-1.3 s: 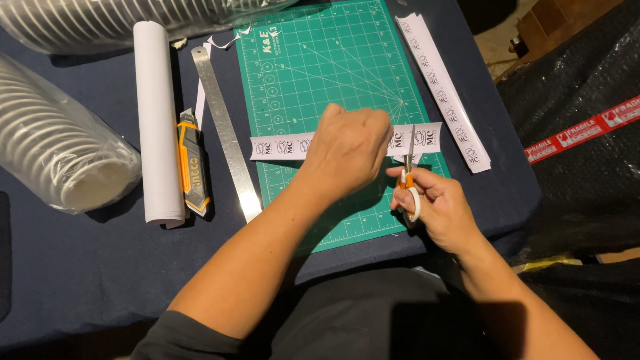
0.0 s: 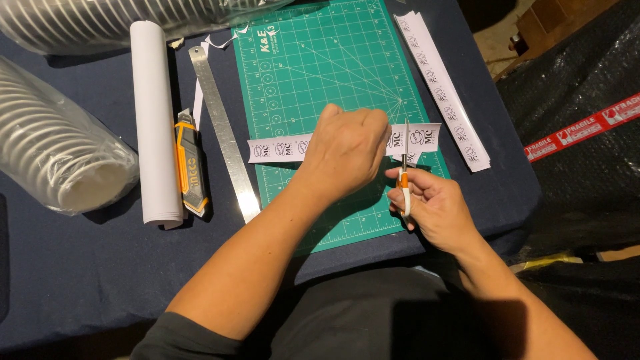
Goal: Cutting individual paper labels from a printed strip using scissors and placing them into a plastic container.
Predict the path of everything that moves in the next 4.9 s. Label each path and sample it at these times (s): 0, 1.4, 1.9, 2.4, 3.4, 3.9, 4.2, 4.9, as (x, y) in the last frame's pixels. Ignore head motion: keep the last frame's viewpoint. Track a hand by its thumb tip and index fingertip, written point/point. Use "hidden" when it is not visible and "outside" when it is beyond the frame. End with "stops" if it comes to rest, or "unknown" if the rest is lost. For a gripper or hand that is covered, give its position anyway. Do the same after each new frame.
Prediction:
orange and white scissors: (404, 178) (413, 189) (406, 183) (405, 182) (407, 181) (461, 138) (422, 189) (406, 185)
printed paper label strip: (344, 144) (352, 142) (356, 148) (356, 149) (341, 149) (359, 143) (360, 143) (366, 149)
left hand: (382, 125)/(378, 138) (384, 130)/(375, 137) (390, 135)/(382, 141) (389, 136)/(382, 142) (390, 134)/(380, 142) (383, 130)/(377, 138) (384, 129)/(378, 136) (390, 137)/(383, 144)
right hand: (391, 192)/(388, 177) (397, 202)/(390, 188) (394, 198)/(387, 184) (393, 197)/(386, 183) (392, 193)/(392, 181) (431, 144)/(439, 131) (406, 198)/(398, 201) (393, 199)/(387, 188)

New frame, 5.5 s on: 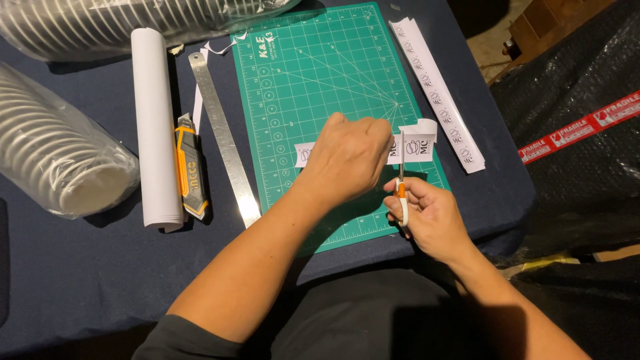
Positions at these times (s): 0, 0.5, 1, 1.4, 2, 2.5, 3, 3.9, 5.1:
orange and white scissors: (401, 186) (417, 180) (447, 151) (407, 187) (405, 185) (403, 185) (404, 186) (434, 168) (402, 188)
printed paper label strip: (362, 152) (350, 154) (388, 142) (393, 148) (394, 150) (394, 150) (394, 149) (391, 141) (393, 153)
right hand: (386, 200)/(385, 191) (400, 186)/(400, 179) (427, 161)/(425, 154) (394, 200)/(388, 188) (392, 199)/(385, 188) (388, 197)/(386, 187) (388, 197)/(388, 188) (420, 178)/(412, 170) (388, 203)/(386, 193)

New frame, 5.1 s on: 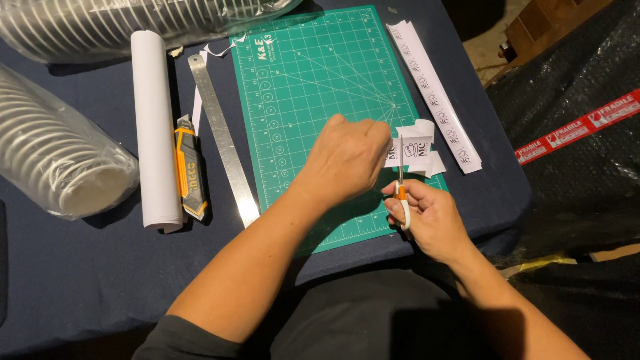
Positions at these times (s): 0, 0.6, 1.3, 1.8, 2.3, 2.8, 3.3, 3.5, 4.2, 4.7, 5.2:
orange and white scissors: (401, 188) (401, 188) (441, 150) (421, 179) (408, 177) (408, 177) (407, 177) (406, 177) (405, 177) (503, 146) (492, 150)
printed paper label strip: (392, 153) (392, 153) (405, 147) (408, 129) (410, 137) (407, 136) (405, 135) (403, 136) (398, 135) (387, 136) (378, 137)
left hand: (384, 140)/(381, 145) (384, 139)/(380, 146) (397, 150)/(387, 147) (386, 126)/(390, 136) (397, 131)/(399, 142) (397, 131)/(398, 142) (403, 131)/(404, 143) (401, 131)/(402, 143) (400, 131)/(402, 141) (377, 140)/(374, 127) (404, 157)/(392, 153)
right hand: (387, 202)/(384, 193) (386, 202)/(385, 193) (410, 160)/(421, 144) (405, 189)/(398, 175) (393, 188)/(388, 175) (391, 188)/(387, 174) (392, 188)/(388, 175) (389, 188)/(388, 177) (387, 188)/(389, 179) (482, 154)/(497, 135) (472, 153)/(495, 138)

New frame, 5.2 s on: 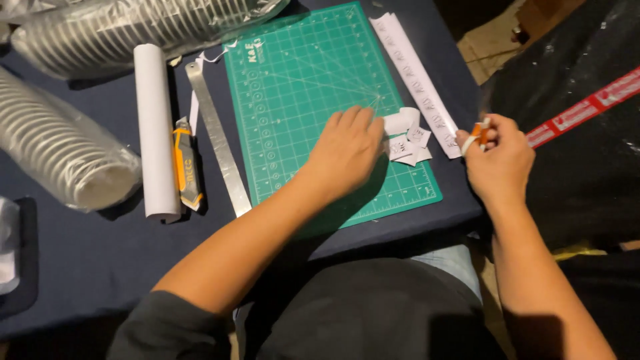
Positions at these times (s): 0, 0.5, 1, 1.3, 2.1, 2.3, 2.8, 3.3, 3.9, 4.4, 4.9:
orange and white scissors: (480, 131) (534, 116) (496, 130) (472, 134) (504, 130) (510, 129) (521, 134) (511, 140) (525, 137) (432, 118) (374, 111)
printed paper label strip: (417, 87) (417, 87) (417, 87) (415, 83) (434, 76) (433, 78) (438, 78) (420, 71) (398, 74) (369, 159) (335, 152)
left hand: (383, 140)/(372, 137) (474, 320)/(496, 258) (477, 251)/(466, 251) (532, 350)/(519, 331) (484, 304)/(478, 308) (393, 187)/(411, 178) (392, 154)/(405, 147) (445, 109)/(468, 95) (439, 69)/(444, 73) (423, 158)/(423, 151) (379, 145)/(380, 140)
right hand: (460, 135)/(483, 118) (503, 124)/(517, 110) (475, 141)/(493, 117) (455, 141)/(475, 119) (497, 125)/(509, 111) (494, 127)/(507, 115) (505, 120)/(524, 113) (494, 131)/(508, 124) (495, 133)/(520, 119) (408, 156)/(428, 134) (371, 163)/(383, 139)

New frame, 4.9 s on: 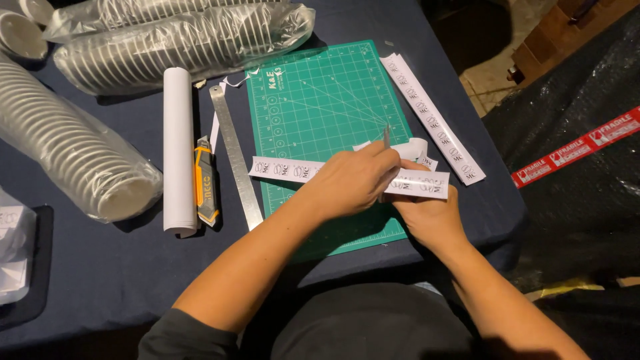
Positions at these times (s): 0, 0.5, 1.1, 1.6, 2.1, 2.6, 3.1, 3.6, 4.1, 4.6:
orange and white scissors: (387, 140) (420, 185) (383, 202) (406, 187) (406, 204) (398, 193) stops
printed paper label strip: (348, 176) (322, 156) (341, 176) (322, 161) (304, 155) (318, 168) (319, 168) (320, 169) (319, 169) (313, 168)
left hand: (391, 172)/(392, 167) (363, 143)/(357, 147) (392, 178)/(384, 175) (372, 148)/(360, 153) (354, 136)/(347, 145) (370, 152)/(364, 159) stops
right hand: (382, 188)/(394, 167) (402, 197)/(409, 180) (378, 193)/(376, 172) (400, 197)/(394, 195) (395, 223)/(390, 205) (387, 207)/(382, 191) stops

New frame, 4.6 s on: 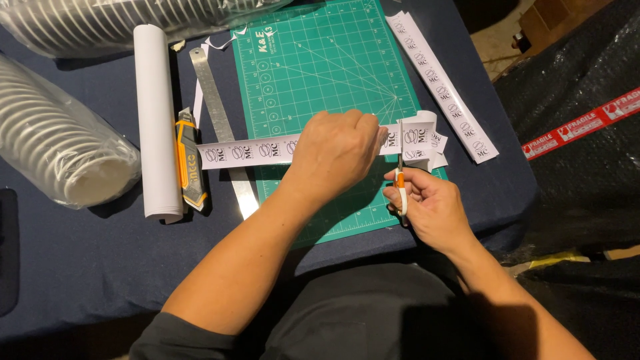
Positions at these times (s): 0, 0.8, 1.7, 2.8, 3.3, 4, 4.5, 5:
orange and white scissors: (400, 177) (446, 134) (422, 182) (406, 176) (405, 175) (403, 175) (402, 176) (418, 170)
printed paper label strip: (310, 147) (313, 152) (330, 138) (333, 144) (333, 144) (333, 144) (329, 143) (318, 145)
right hand: (386, 190)/(387, 176) (415, 143)/(428, 127) (408, 194)/(402, 182) (392, 189)/(387, 176) (391, 188)/(387, 176) (389, 188)/(386, 174) (387, 190)/(388, 179) (399, 175)/(401, 168)

